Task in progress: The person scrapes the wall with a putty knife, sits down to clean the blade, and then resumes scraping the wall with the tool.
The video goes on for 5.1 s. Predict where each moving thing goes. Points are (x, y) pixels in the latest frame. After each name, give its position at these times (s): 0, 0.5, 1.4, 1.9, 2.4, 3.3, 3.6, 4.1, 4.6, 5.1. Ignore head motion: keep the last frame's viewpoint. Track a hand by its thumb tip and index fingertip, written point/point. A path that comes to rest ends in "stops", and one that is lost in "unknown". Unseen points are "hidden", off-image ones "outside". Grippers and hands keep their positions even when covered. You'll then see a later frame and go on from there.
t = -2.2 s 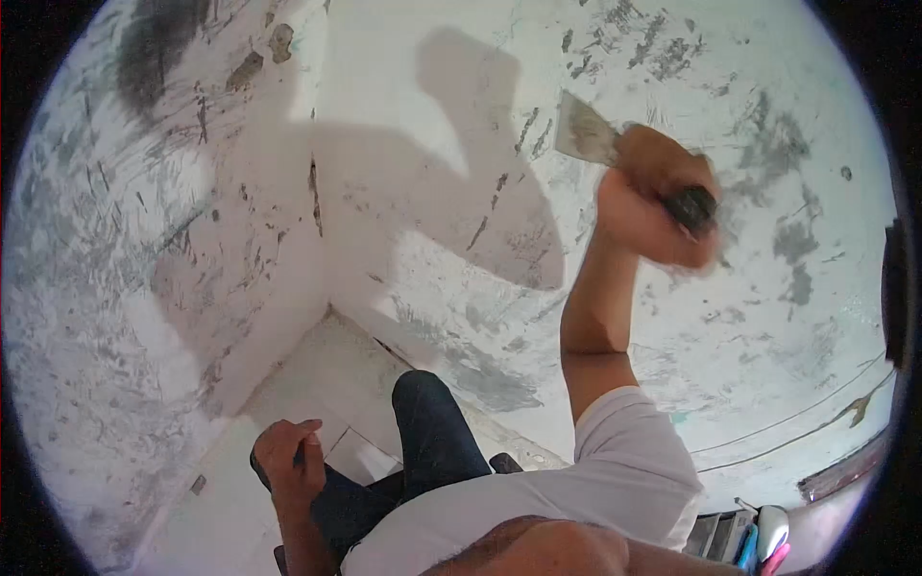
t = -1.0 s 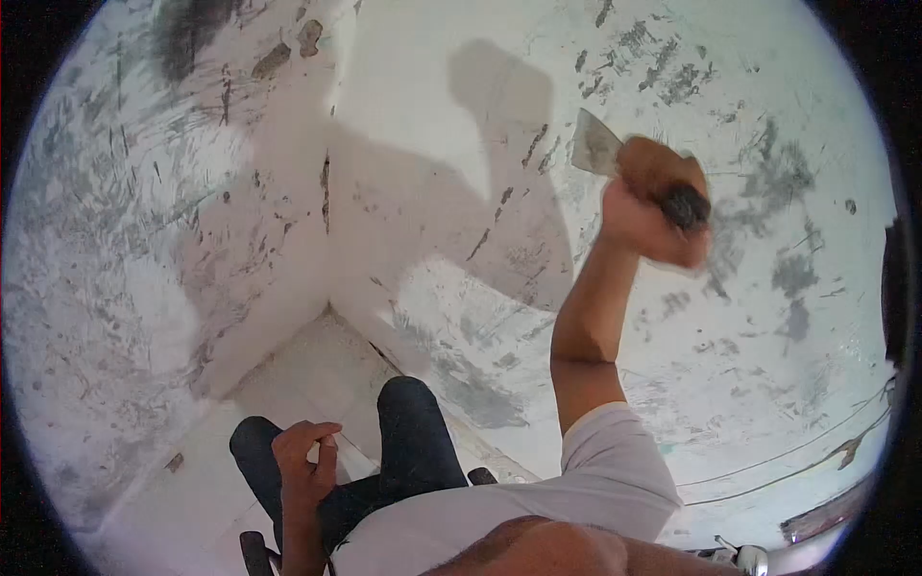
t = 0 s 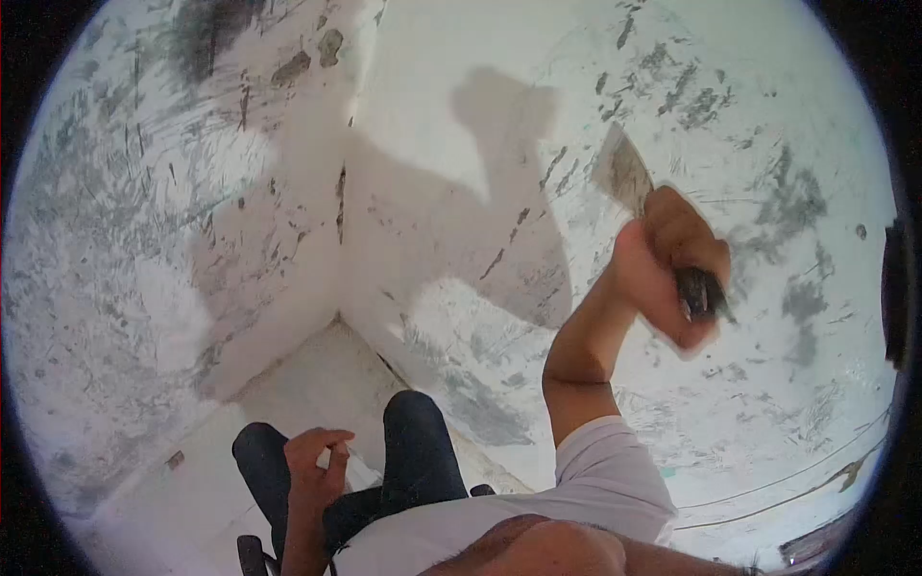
metal putty knife with black handle: (648, 209) (639, 179) (659, 192) (633, 157) (636, 146) (650, 129) (658, 141) (668, 132) (639, 96) (644, 85)
right hand: (701, 300)/(664, 235) (691, 209)/(653, 190) (724, 219)/(674, 195) (720, 212)/(669, 179) (723, 204)/(673, 169) (725, 160)/(680, 124) (743, 182)/(690, 148) (736, 111)/(675, 96) (692, 70)/(657, 87) (716, 69)/(661, 78)

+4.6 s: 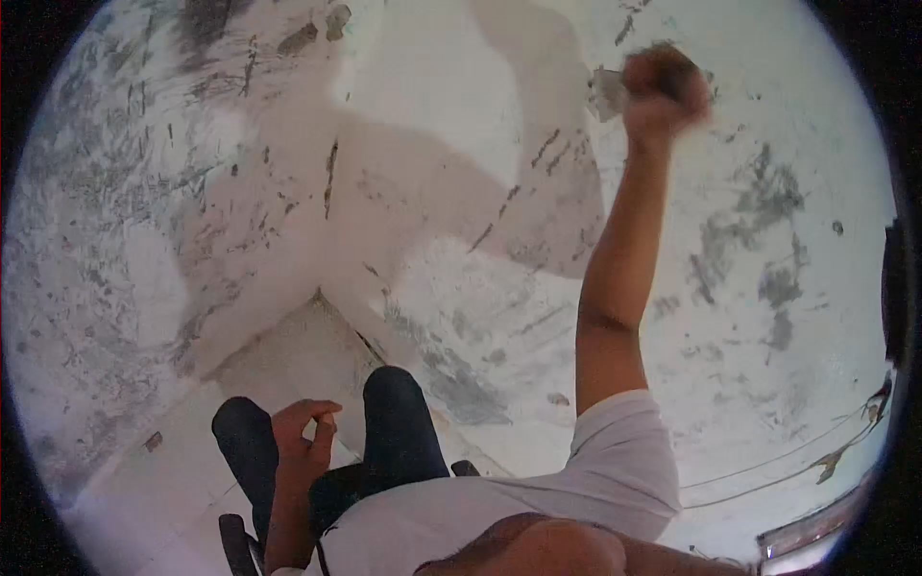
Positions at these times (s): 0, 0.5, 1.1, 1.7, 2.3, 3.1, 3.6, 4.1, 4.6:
metal putty knife with black handle: (634, 85) (640, 76) (640, 82) (673, 99) (652, 75) (310, 444) (309, 406) (319, 394) (387, 367)
left hand: (334, 413)/(337, 411) (332, 422)/(340, 418) (334, 432)/(341, 428) (340, 427)/(346, 423) (340, 439)/(343, 438) (325, 497)/(327, 488) (404, 476)/(403, 463) (374, 442)/(375, 435) (381, 401)/(386, 399)
right hand: (683, 67)/(650, 79) (705, 68)/(655, 72) (711, 65)/(662, 65) (745, 106)/(694, 94) (730, 88)/(676, 73) (296, 442)/(307, 444) (299, 403)/(300, 405) (310, 385)/(308, 396) (377, 357)/(372, 366)

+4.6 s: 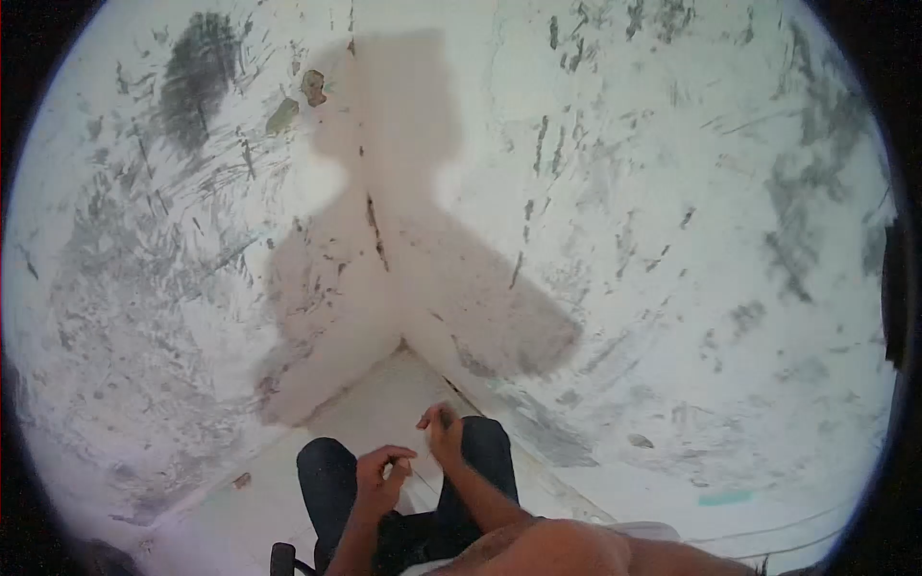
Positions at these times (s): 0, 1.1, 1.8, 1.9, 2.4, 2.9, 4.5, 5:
metal putty knife with black handle: (442, 418) (407, 480) (430, 491) (426, 477) (441, 207) outside (620, 35) (592, 54)
left hand: (407, 459)/(414, 456) (293, 526)/(302, 522) (341, 531)/(348, 528) (337, 513)/(346, 510) (352, 282)/(363, 297) (267, 174)/(287, 193) (323, 212)/(345, 233) (286, 187)/(307, 191)
right hand: (431, 408)/(428, 418) (411, 464)/(410, 464) (437, 478)/(434, 478) (428, 459)/(425, 466) (465, 193)/(447, 249) unknown

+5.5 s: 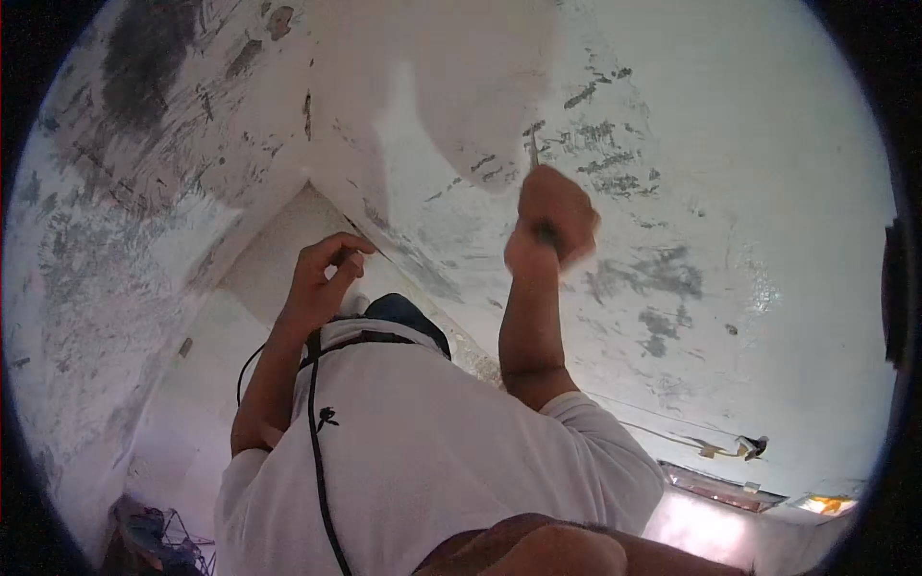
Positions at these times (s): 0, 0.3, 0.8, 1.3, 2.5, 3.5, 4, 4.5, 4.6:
metal putty knife with black handle: (539, 190) (514, 188) (516, 200) (538, 209) (541, 175) (512, 184) (532, 185) (549, 162) (529, 158)
left hand: (361, 260)/(371, 257) (353, 258)/(363, 253) (335, 262)/(345, 256) (340, 264)/(349, 265) (335, 265)/(344, 264) (343, 245)/(352, 245) (332, 252)/(342, 244) (332, 258)/(339, 256) (332, 258)/(339, 256)
right hand: (510, 239)/(518, 216) (514, 236)/(515, 212) (512, 238)/(518, 215) (513, 198)/(523, 213) (521, 164)/(518, 169) (495, 205)/(506, 193) (520, 187)/(516, 182) (554, 154)/(547, 185) (544, 165)/(534, 184)

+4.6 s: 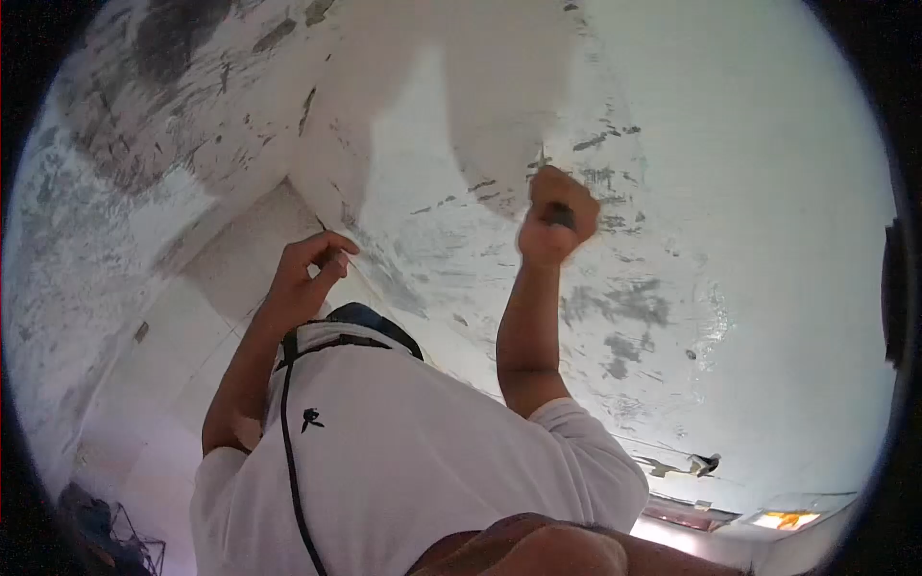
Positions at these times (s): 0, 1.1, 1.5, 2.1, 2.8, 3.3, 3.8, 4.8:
metal putty knife with black handle: (550, 192) (558, 210) (563, 197) (534, 181) (527, 173) (535, 178) (551, 200) (520, 152)
left hand: (346, 256)/(351, 255) (340, 249)/(345, 245) (340, 238)/(349, 236) (332, 243)/(341, 238) (321, 251)/(333, 245) (324, 242)/(334, 238) (334, 248)/(342, 241) (329, 230)/(335, 231)
right hand: (564, 200)/(549, 214) (553, 194)/(547, 179) (561, 207)/(547, 212) (528, 208)/(527, 198) (543, 184)/(526, 188) (552, 204)/(532, 189) (559, 182)/(543, 189) (530, 148)/(518, 160)

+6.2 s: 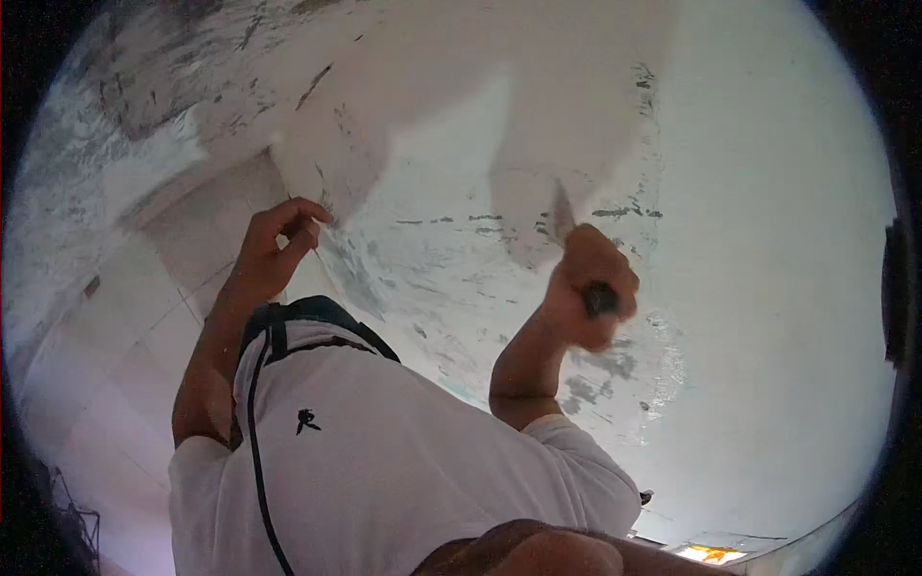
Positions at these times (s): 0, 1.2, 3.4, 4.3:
left hand: (322, 225)/(325, 225) (286, 249)/(296, 245) (358, 308)/(363, 301) (360, 297)/(364, 287)
right hand: (608, 280)/(579, 265) (596, 263)/(565, 248) (561, 237)/(558, 266) (557, 270)/(551, 263)

